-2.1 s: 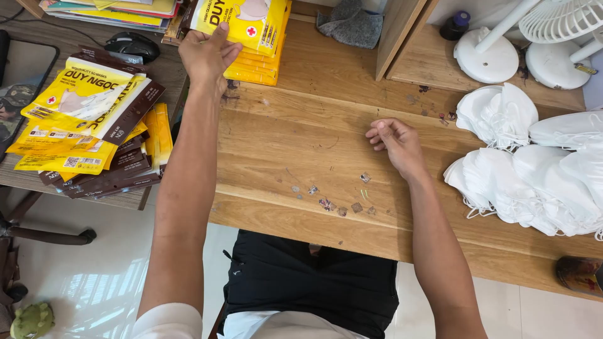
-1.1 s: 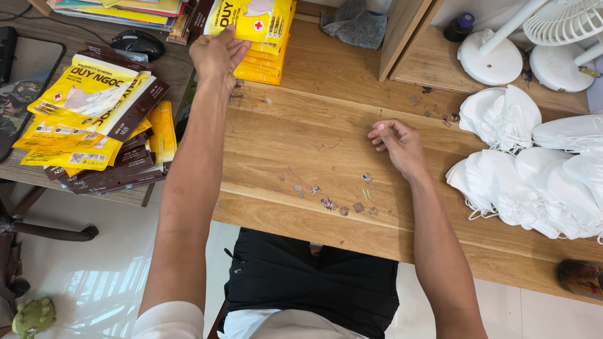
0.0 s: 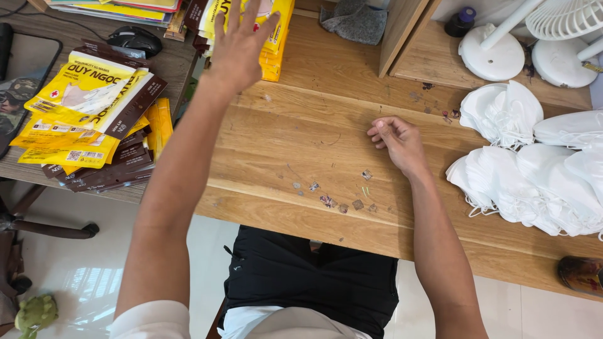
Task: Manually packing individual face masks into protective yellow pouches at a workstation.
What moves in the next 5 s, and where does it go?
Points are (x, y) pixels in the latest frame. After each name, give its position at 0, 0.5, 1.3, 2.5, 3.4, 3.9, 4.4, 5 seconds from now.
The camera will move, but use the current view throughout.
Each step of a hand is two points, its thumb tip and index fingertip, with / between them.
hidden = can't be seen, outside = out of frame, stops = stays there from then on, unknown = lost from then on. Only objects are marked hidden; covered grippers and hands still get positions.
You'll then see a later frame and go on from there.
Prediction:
empty yellow mask pouch: (94, 94) (94, 94) (91, 97) hidden (235, 155) stops
white folded face mask stack: hidden hidden hidden hidden hidden (504, 107) (555, 97) (370, 109)
left hand: (238, 60)/(276, 14) (236, 46)/(269, 8) (134, 114)/(110, 107) unknown
right hand: (377, 124)/(372, 126) (377, 124)/(372, 127) (375, 121)/(370, 125) (384, 135)/(379, 136) (502, 116)/(499, 113) (502, 102)/(531, 96) (553, 104)/(546, 105) (389, 136)/(378, 135)

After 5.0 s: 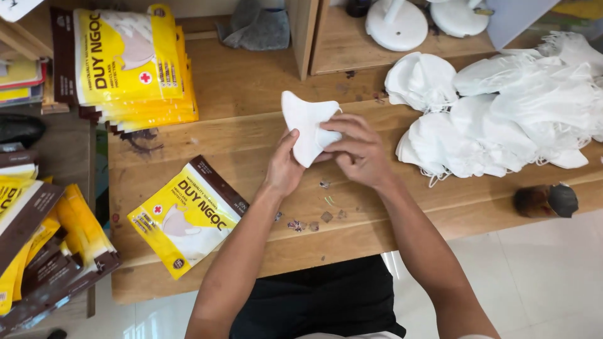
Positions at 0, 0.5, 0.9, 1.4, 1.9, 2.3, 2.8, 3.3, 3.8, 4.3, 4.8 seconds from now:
white folded face mask stack: (307, 126) (324, 133) (314, 131) (311, 134) (318, 142) (312, 145) (312, 142) (294, 144) (292, 135) (297, 136) (299, 141)
white folded face mask: hidden hidden hidden (427, 75) (429, 76) (431, 76) (449, 80) (311, 114) (293, 135) hidden hidden
left hand: (303, 125)/(313, 115) (323, 136)/(334, 142) (313, 134)/(321, 139) (317, 153)/(307, 112) (304, 134)/(322, 110) (275, 127)/(318, 110) (278, 126)/(321, 111) (268, 114)/(305, 107) (282, 121)/(291, 99) (290, 125)/(296, 101) (299, 136)/(307, 115)
right hand: (335, 147)/(325, 150) (323, 136)/(342, 102) (346, 131)/(342, 107) (424, 79)/(439, 71) (436, 92)/(431, 89) (429, 85)/(432, 88) (453, 88)/(444, 88) (337, 122)/(334, 126) (316, 147)/(314, 151) (341, 121)/(342, 95) (342, 122)/(336, 110)

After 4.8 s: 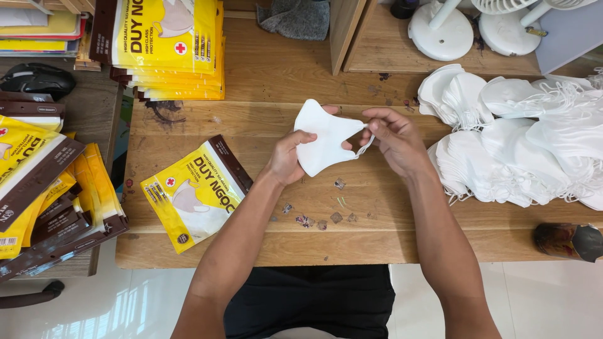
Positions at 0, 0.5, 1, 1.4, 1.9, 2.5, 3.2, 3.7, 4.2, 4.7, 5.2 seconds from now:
white folded face mask: hidden hidden hidden (468, 94) (497, 82) (470, 71) (372, 141) (376, 135) (375, 137) (407, 129) (372, 153)
white folded face mask: hidden hidden hidden hidden hidden (481, 74) (371, 140) (360, 129) stops
left hand: (325, 133)/(336, 113) (334, 138)/(342, 111) (327, 116)/(332, 109) (313, 107)/(354, 123) (315, 110)/(351, 123) (312, 109)/(346, 123) (303, 107)/(339, 117) (300, 107)/(336, 116) (301, 106)/(337, 114) (300, 109)/(336, 101) (327, 129)/(343, 117)
right hand: (370, 126)/(364, 112) (357, 130)/(357, 119) (407, 107)/(407, 97) (464, 107)/(477, 101) (509, 100)/(503, 95) (485, 92)/(497, 85) (386, 133)/(395, 107) (387, 133)/(394, 120) (375, 141)/(389, 123) (423, 106)/(430, 100) (389, 134)/(390, 134)

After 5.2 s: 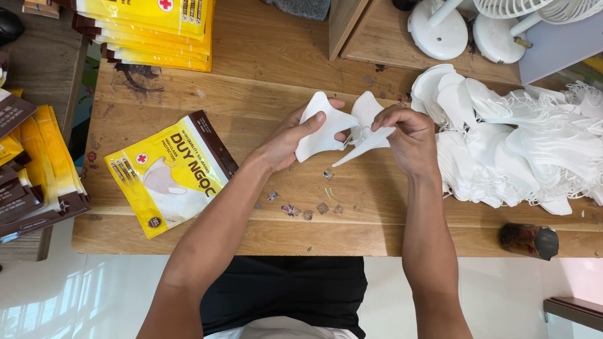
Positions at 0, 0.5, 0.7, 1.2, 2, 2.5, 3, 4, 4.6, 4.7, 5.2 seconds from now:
white folded face mask stack: (322, 127) (322, 129) (312, 131) (323, 140) (328, 142) (324, 138) (309, 120) (315, 129) (324, 140) (324, 141) (320, 136)
white folded face mask: (366, 144) (367, 159) (339, 150) (324, 140) hidden hidden hidden hidden hidden hidden hidden
white folded face mask: (367, 111) (367, 111) (367, 111) (367, 111) (367, 111) (367, 111) (367, 111) (355, 133) (337, 137) hidden hidden
left hand: (325, 114)/(341, 103) (320, 105)/(347, 105) (309, 95)/(351, 112) (318, 98)/(354, 116) (334, 118)/(345, 120) (333, 115)/(341, 113) (306, 98)/(321, 95) (304, 92)/(337, 105) (316, 96)/(351, 119) (317, 99)/(352, 119) (334, 124)/(334, 115)
right hand: (385, 126)/(385, 126) (374, 130)/(378, 130) (349, 126)/(355, 123) (341, 121)/(343, 121) (345, 116)/(351, 120) (350, 129)/(350, 118) (416, 99)/(417, 95) (374, 121)/(378, 121) (343, 130)/(345, 129) (343, 130)/(346, 129) (353, 130)/(354, 123)

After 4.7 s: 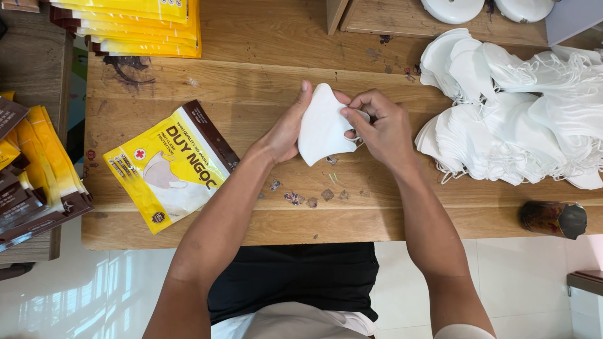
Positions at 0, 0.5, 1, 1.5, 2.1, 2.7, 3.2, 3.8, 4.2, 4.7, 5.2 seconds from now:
white folded face mask stack: (324, 124) (320, 119) (326, 120) (337, 121) (338, 126) (325, 115) (318, 108) stops
white folded face mask: hidden hidden hidden hidden hidden hidden (472, 71) (390, 58) (316, 100) hidden hidden
left hand: (311, 79)/(353, 99) (333, 105)/(334, 95) (333, 125)/(345, 96) (342, 145)/(359, 112) (349, 149)/(364, 107) (337, 116)/(347, 88) (312, 82)/(333, 77) (293, 69)/(337, 77) (282, 63)/(330, 65) (312, 87)/(327, 68) (318, 119)/(324, 80)
right hand: (344, 111)/(347, 110) (356, 111)/(357, 102) (349, 115)/(351, 86) (346, 112)/(352, 88) (349, 112)/(356, 87) (356, 101)/(359, 89) (457, 93)/(478, 76) (414, 77)/(410, 72) (339, 117)/(330, 124) (337, 121)/(324, 127) (356, 99)/(365, 73)

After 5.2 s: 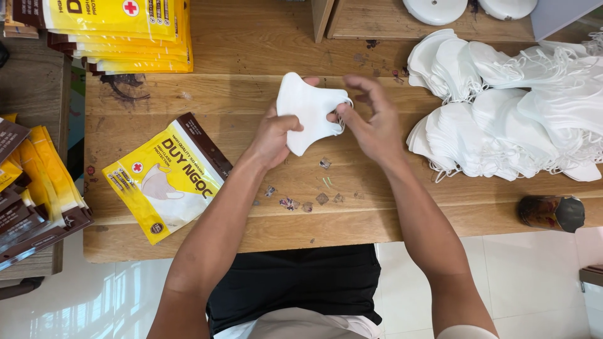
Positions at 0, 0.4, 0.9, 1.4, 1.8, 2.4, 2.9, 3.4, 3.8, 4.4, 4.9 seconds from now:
white folded face mask stack: (306, 113) (306, 115) (307, 115) (320, 121) (324, 131) (325, 130) (323, 135) (328, 135) (320, 126) (303, 111) (313, 122)
left hand: (308, 126)/(312, 87) (319, 122)/(322, 88) (317, 117)/(321, 92) (327, 144)/(337, 101) (330, 148)/(345, 110) (325, 147)/(347, 108) (329, 146)/(345, 117) (331, 144)/(342, 123) (328, 120)/(336, 98) (308, 109)/(321, 74) (316, 122)/(329, 93)
right hand: (344, 105)/(350, 79) (343, 113)/(335, 83) (339, 123)/(342, 76) (337, 111)/(337, 101) (338, 109)/(336, 98) (338, 125)/(332, 119) (335, 123)/(330, 120) (339, 112)/(340, 105) (338, 128)/(331, 101) (348, 106)/(345, 93) (450, 83)/(463, 74)

